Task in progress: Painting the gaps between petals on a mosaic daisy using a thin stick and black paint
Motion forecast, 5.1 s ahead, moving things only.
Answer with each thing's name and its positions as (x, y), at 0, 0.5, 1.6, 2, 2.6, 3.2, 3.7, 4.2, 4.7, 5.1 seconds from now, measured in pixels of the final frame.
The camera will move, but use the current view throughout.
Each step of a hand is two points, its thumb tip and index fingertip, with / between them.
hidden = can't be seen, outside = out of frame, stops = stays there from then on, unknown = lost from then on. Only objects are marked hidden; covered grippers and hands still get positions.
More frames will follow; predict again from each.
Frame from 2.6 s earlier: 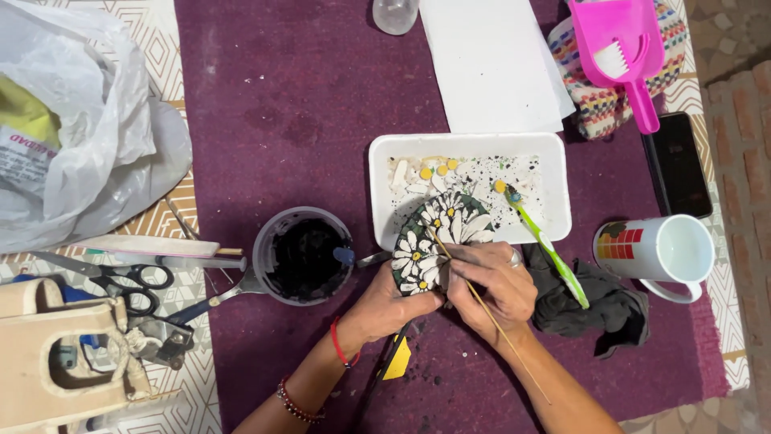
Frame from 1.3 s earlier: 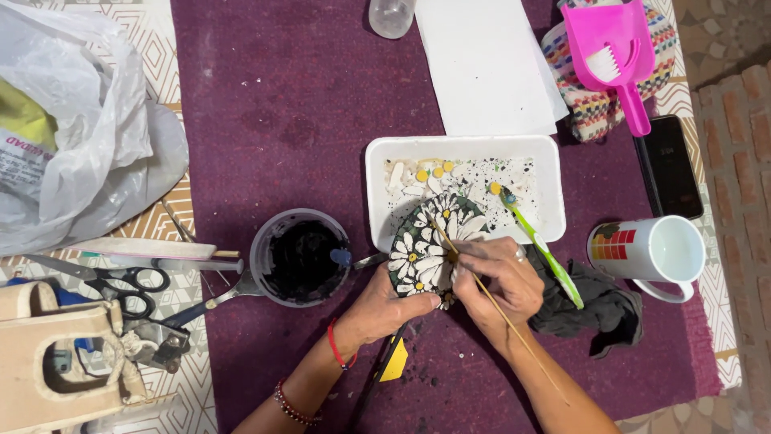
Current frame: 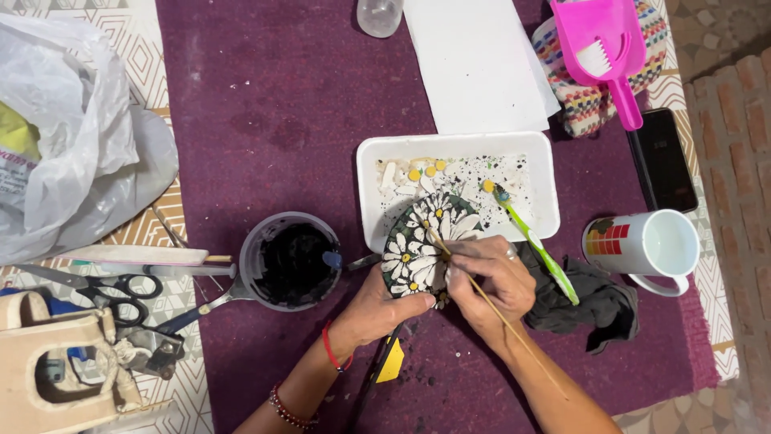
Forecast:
thin wooden skewer: (495, 310) (510, 311) (525, 301) (525, 303) (556, 234) (505, 115) (492, 120) (503, 124) (518, 129) (517, 126)
left hand: (437, 294)/(437, 261) (440, 297)/(435, 258) (436, 299)/(422, 255) (433, 300)/(423, 255) (438, 301)/(423, 251) (440, 294)/(428, 242) (440, 291)/(435, 248) (440, 289)/(434, 247) (440, 291)/(431, 248) (440, 291)/(429, 250)
right hand: (448, 258)/(451, 261) (459, 251)/(461, 257) (479, 236)/(484, 243) (474, 239)/(479, 247) (507, 201)/(516, 196) (474, 153)/(471, 137) (462, 160)/(459, 144) (465, 158)/(465, 146) (477, 153)/(479, 145) (479, 153)/(480, 145)

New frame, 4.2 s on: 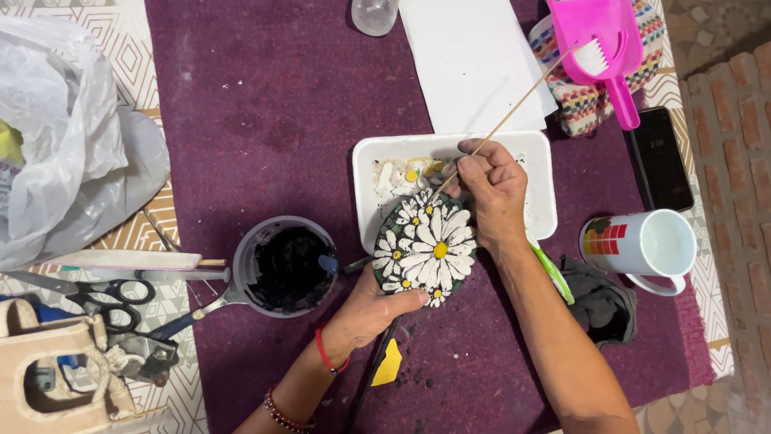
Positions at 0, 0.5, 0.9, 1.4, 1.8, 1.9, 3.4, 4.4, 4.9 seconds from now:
round daisy mosaic on a black rod: (424, 247) (426, 246) (425, 246) (425, 246) (424, 247) (425, 247) (423, 245) (414, 254) (404, 248)
thin wooden skewer: (501, 124) (515, 129) (514, 127) (514, 135) (515, 136) (515, 136) (507, 129) (496, 205) (496, 205)
green toothbrush: (542, 257) (542, 257) (542, 257) (542, 257) (542, 257) (542, 257) (542, 257) (542, 296) (454, 392)
left hand: (438, 292)/(433, 249) (439, 293)/(430, 250) (439, 294)/(427, 252) (440, 294)/(434, 252) (439, 293)/(433, 252) (437, 293)/(433, 252) (435, 299)/(425, 241) (405, 295)/(393, 246) (393, 270)/(390, 237)
right hand: (464, 159)/(463, 147) (476, 154)/(477, 146) (477, 153)/(479, 146) (472, 157)/(481, 151) (474, 156)/(483, 151) (473, 158)/(481, 152) (501, 154)/(500, 145) (538, 272)/(537, 249) (456, 336)/(453, 324)

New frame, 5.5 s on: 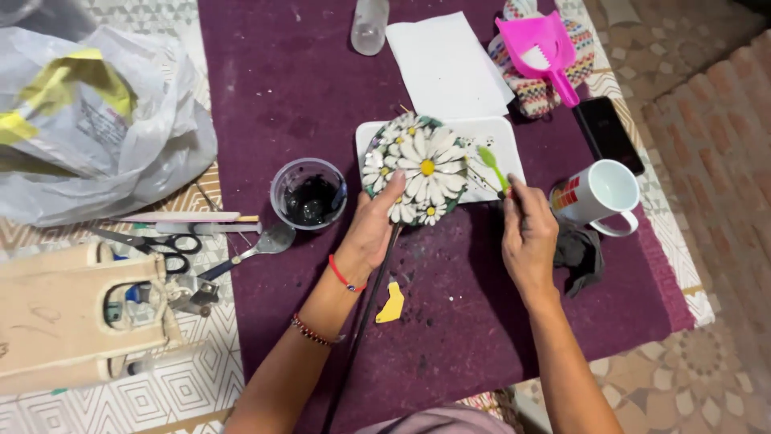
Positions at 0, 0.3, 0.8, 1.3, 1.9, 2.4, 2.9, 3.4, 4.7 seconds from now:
round daisy mosaic on a black rod: (416, 170) (436, 118) (462, 107) (436, 101) (433, 133) (425, 135) (423, 135) (418, 133) (428, 132)
green toothbrush: (504, 183) (516, 182) (517, 176) (524, 165) (476, 182) (467, 187) (495, 181) (485, 181) (440, 179)
left hand: (403, 173)/(398, 171) (423, 125)/(414, 126) (439, 111)/(438, 115) (407, 111)/(406, 111) (420, 131)/(413, 119) (413, 134)/(407, 118) (417, 136)/(410, 119) (408, 135)/(405, 122) (365, 121)/(403, 114)
right hand: (511, 201)/(514, 180) (518, 193)/(523, 182) (513, 186)/(514, 174) (515, 179)/(515, 165) (484, 199)/(477, 183) (478, 201)/(472, 185) (498, 200)/(495, 184) (486, 201)/(483, 183) (457, 197)/(445, 184)

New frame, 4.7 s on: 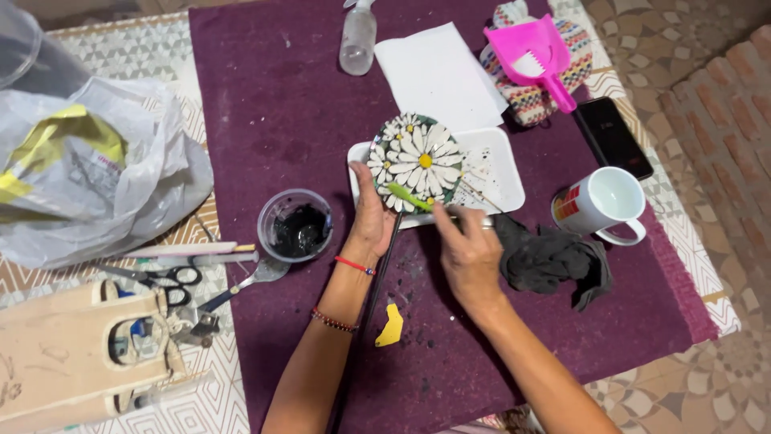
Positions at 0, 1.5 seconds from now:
green toothbrush: (430, 209) (414, 207)

